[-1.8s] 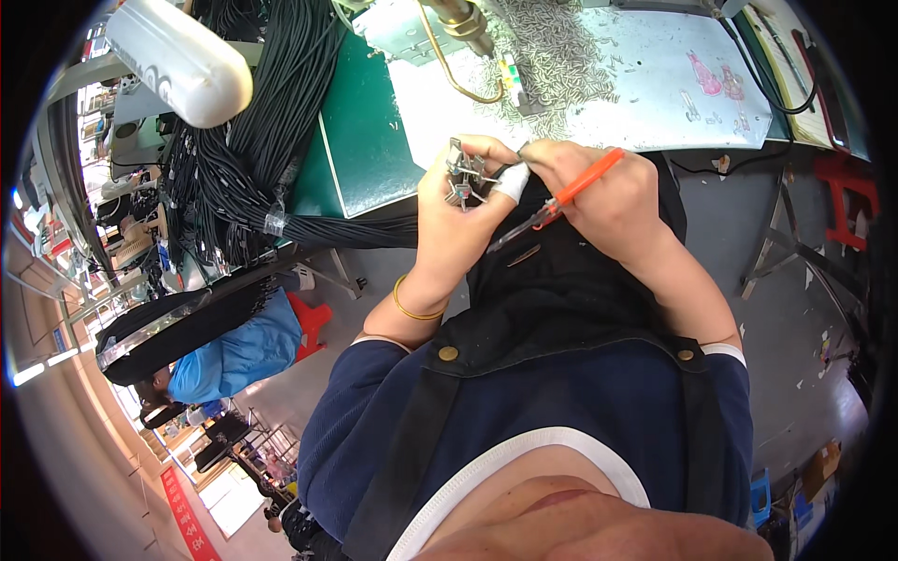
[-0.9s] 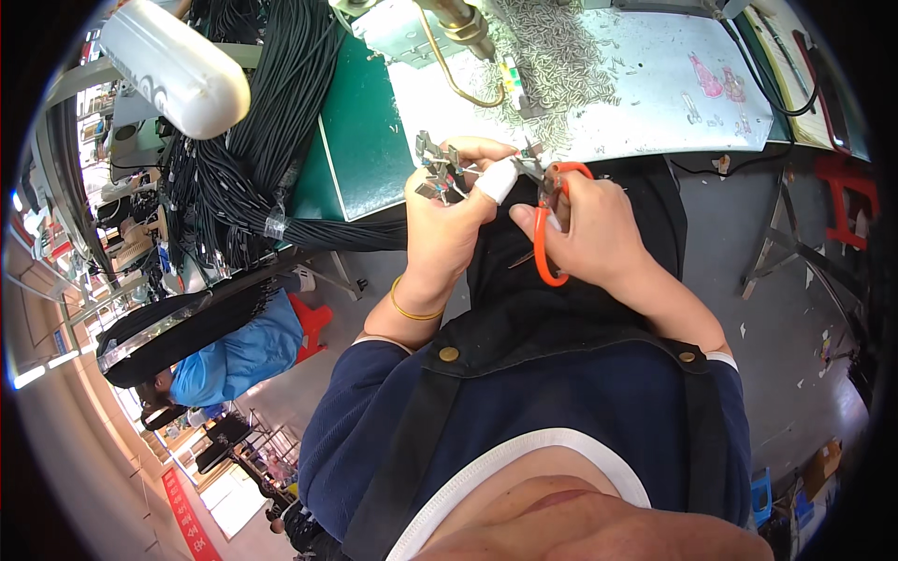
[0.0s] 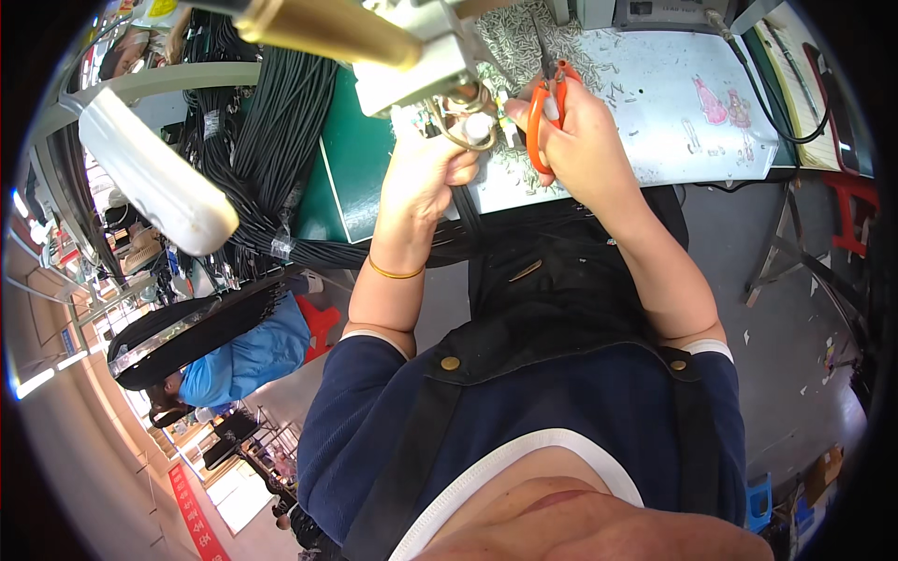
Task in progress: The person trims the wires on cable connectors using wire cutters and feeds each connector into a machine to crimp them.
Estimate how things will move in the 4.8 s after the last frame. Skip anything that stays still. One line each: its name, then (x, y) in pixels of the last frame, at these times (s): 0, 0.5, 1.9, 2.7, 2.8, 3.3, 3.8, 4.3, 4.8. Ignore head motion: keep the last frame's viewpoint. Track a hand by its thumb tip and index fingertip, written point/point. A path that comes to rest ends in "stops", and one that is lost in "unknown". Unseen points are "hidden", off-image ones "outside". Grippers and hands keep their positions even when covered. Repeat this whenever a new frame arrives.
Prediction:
orange-handled wire cutters: (546, 101) (548, 106) (541, 236) (542, 228) (560, 217) (551, 98) (552, 100) (567, 185) (588, 187)
bunch of black cables with connectors: (435, 126) (424, 121) (444, 197) (438, 180) (433, 153) (429, 121) (428, 122) (461, 190) (456, 209)
left hand: (478, 118)/(477, 114) (484, 127)/(475, 119) (502, 211)/(496, 192) (494, 186)/(492, 179) (486, 162)/(489, 156) (481, 120)/(480, 116) (480, 121)/(475, 111) (500, 182)/(516, 171) (501, 198)/(487, 181)
right hand: (510, 106)/(525, 112) (507, 110)/(524, 114) (525, 204)/(522, 185) (510, 225)/(546, 242) (516, 214)/(538, 236) (512, 103)/(525, 111) (516, 106)/(524, 116) (532, 185)/(545, 156) (532, 177)/(536, 200)

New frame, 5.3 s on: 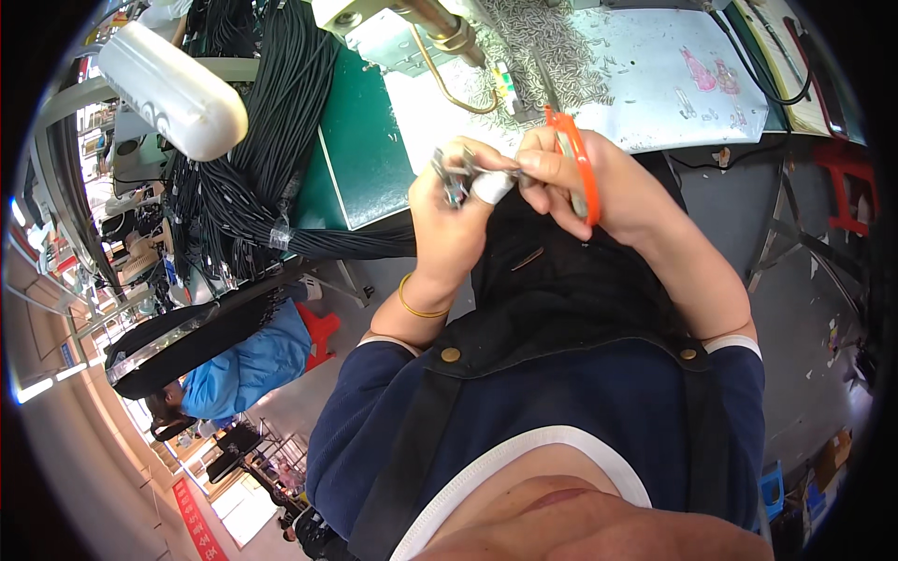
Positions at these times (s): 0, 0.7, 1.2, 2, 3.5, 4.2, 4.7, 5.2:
orange-handled wire cutters: (567, 137) (549, 193) (561, 192) (595, 190) (541, 70) (576, 117) (614, 146) (568, 148)
bunch of black cables with connectors: (457, 180) (479, 195) (476, 193) (453, 170) (435, 104) (436, 141) (449, 173) (462, 199)
left hand: (503, 170)/(496, 163) (517, 184)/(503, 168) (521, 183)/(505, 160) (503, 173)/(506, 163) (482, 96)/(476, 94) (482, 144)/(489, 131) (501, 163)/(517, 151) (508, 179)/(504, 171)
right hand: (520, 154)/(532, 194) (533, 168)/(542, 158) (535, 167)/(542, 158) (535, 174)/(543, 165) (512, 77)/(523, 88) (524, 117)/(528, 131) (570, 142)/(584, 125) (522, 157)/(546, 192)

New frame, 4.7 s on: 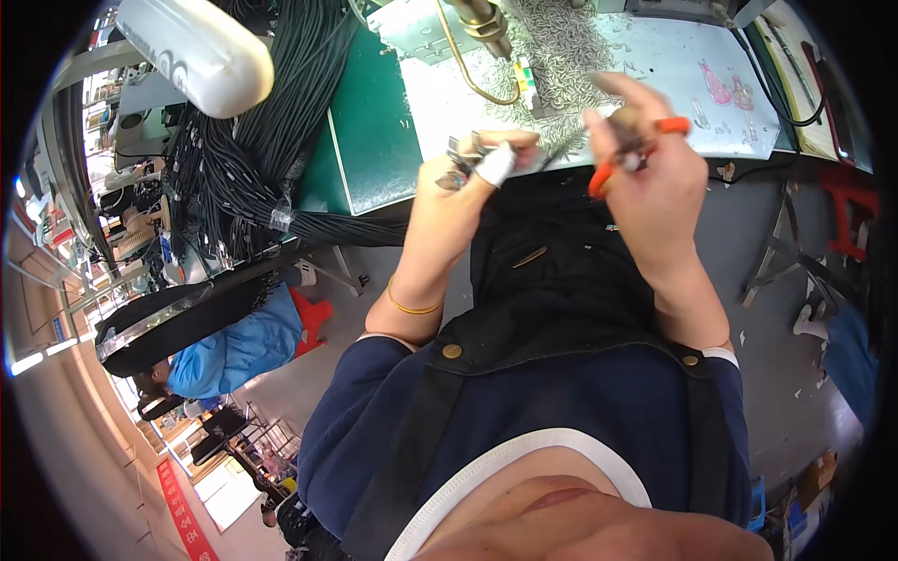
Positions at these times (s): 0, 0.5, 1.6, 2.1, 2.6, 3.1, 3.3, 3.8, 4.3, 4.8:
orange-handled wire cutters: (629, 149) (582, 147) (580, 203) (558, 207) (564, 66) (564, 72) (567, 74) (611, 113) (607, 177) (602, 170)
bunch of black cables with connectors: (460, 163) (473, 190) (454, 177) (457, 156) (453, 88) (451, 95) (447, 87) (459, 156) (473, 191) (513, 225)
left hand: (514, 157)/(531, 146) (520, 174)/(517, 164) (510, 171)/(508, 156) (511, 153)/(513, 144) (500, 83)/(501, 84) (497, 85)/(491, 89) (503, 85)/(498, 82) (505, 156)/(523, 136) (516, 171)/(517, 147) (523, 183)/(532, 156)
right hand: (584, 141)/(600, 126) (535, 153)/(557, 189) (542, 197)/(559, 193) (524, 207)/(549, 235) (530, 72)/(546, 87) (534, 76)/(540, 87) (533, 72)/(543, 85) (562, 115)/(569, 140) (539, 164)/(538, 164) (543, 163)/(550, 181)

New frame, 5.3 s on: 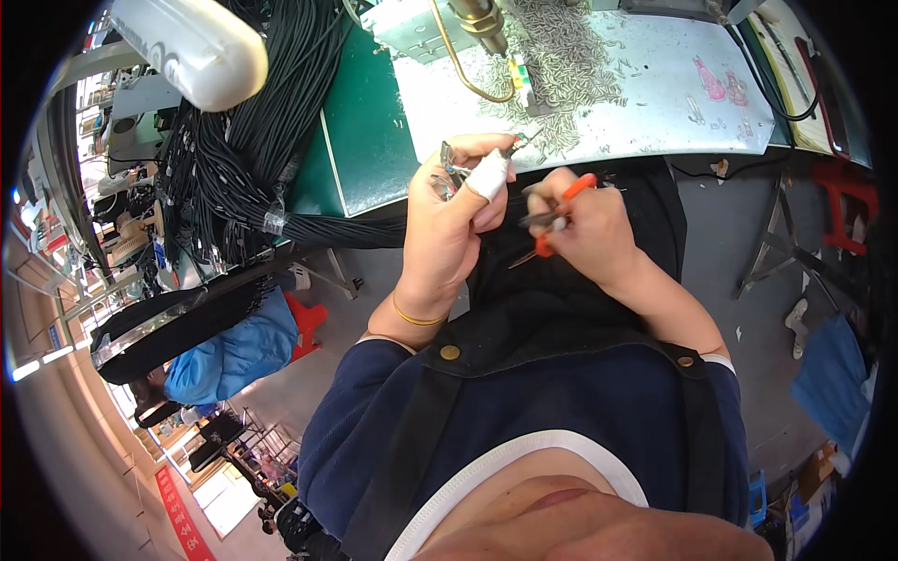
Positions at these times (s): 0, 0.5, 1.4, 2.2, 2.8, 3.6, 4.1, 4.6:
orange-handled wire cutters: (558, 215) (556, 178) (639, 168) (600, 144) (577, 221) (556, 205) (593, 116) (555, 73)
bunch of black cables with connectors: (453, 171) (449, 172) (464, 181) (483, 203) (467, 180) (464, 181) (448, 99) (443, 93)
left hand: (495, 165)/(504, 139) (487, 178)/(508, 142) (516, 164)/(529, 149) (529, 179)/(520, 161) (525, 187)/(520, 173) (520, 174)/(518, 158) (491, 87)/(493, 82) (493, 88)/(484, 84)
right hand: (536, 202)/(550, 205) (526, 189)/(569, 168) (597, 124)/(598, 113) (555, 149)/(558, 170) (559, 194)/(532, 163) (533, 221)/(569, 214) (546, 117)/(557, 137) (521, 77)/(534, 85)

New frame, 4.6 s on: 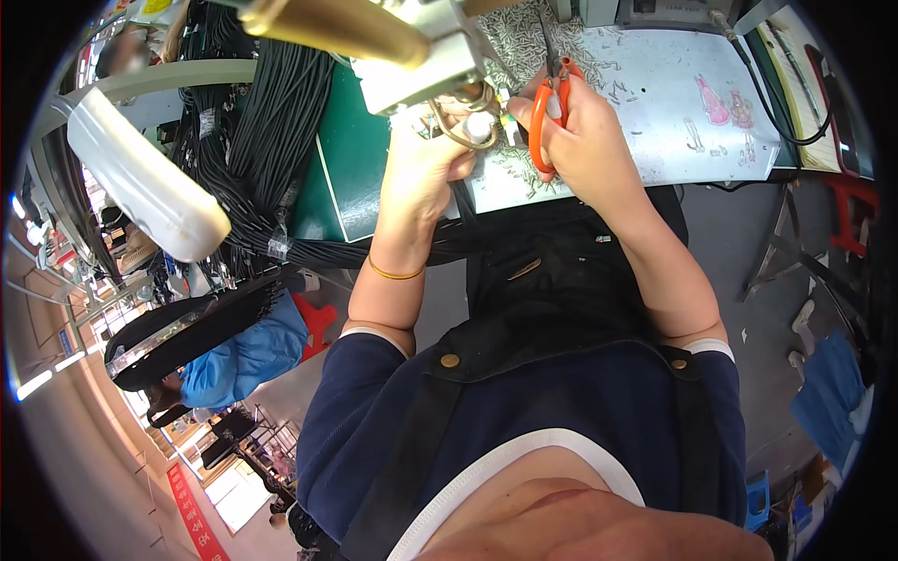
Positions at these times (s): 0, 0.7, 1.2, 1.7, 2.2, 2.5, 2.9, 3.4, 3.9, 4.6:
orange-handled wire cutters: (549, 98) (598, 129) (576, 168) (558, 237) (580, 215) (546, 232) (590, 144) (548, 102) (566, 113) (586, 184)
bunch of black cables with connectors: (434, 125) (435, 164) (467, 225) (445, 208) (450, 217) (444, 214) (439, 133) (435, 128) (435, 137) (452, 228)
left hand: (483, 119)/(475, 114) (477, 149)/(498, 147) (515, 204)/(508, 184) (502, 206)/(503, 195) (506, 203)/(500, 182) (504, 203)/(498, 184) (480, 119)/(484, 108) (482, 119)/(474, 119) (481, 134)/(483, 120) (509, 204)/(507, 188)
right hand: (513, 105)/(527, 111) (551, 123)/(559, 125) (535, 172)/(555, 181) (543, 197)/(528, 188) (534, 200)/(536, 192) (523, 234)/(555, 231) (541, 150)/(549, 170) (517, 110)/(527, 115) (524, 121)/(538, 126) (539, 184)/(547, 202)

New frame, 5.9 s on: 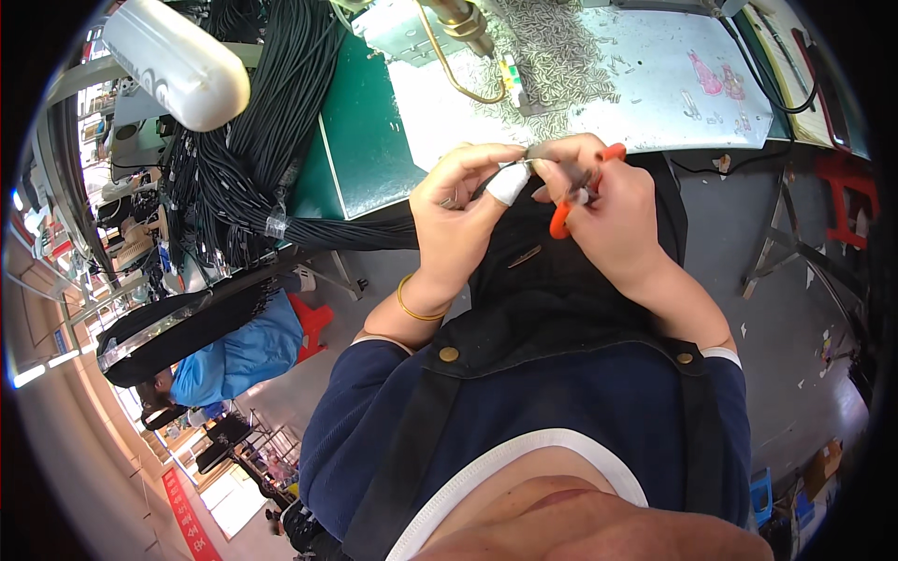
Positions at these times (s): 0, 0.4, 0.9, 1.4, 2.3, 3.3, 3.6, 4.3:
orange-handled wire cutters: (582, 188) (573, 214) (572, 211) (595, 190) (588, 143) (552, 73) (631, 95) (553, 190)
bunch of black cables with connectors: (460, 195) (483, 204) (484, 205) (467, 197) (438, 118) (433, 103) (459, 165) (507, 184)
left hand: (515, 173)/(507, 145) (518, 189)/(512, 169) (521, 186)/(513, 169) (517, 175)/(508, 156) (490, 103)/(491, 91) (488, 93)/(483, 90) (470, 126)/(478, 104) (558, 201)/(538, 143)
right hand: (548, 170)/(549, 167) (549, 185)/(549, 164) (548, 185)/(545, 172) (548, 163)/(551, 162) (552, 140)/(558, 160) (523, 80)/(530, 87) (591, 82)/(596, 73) (537, 200)/(550, 180)

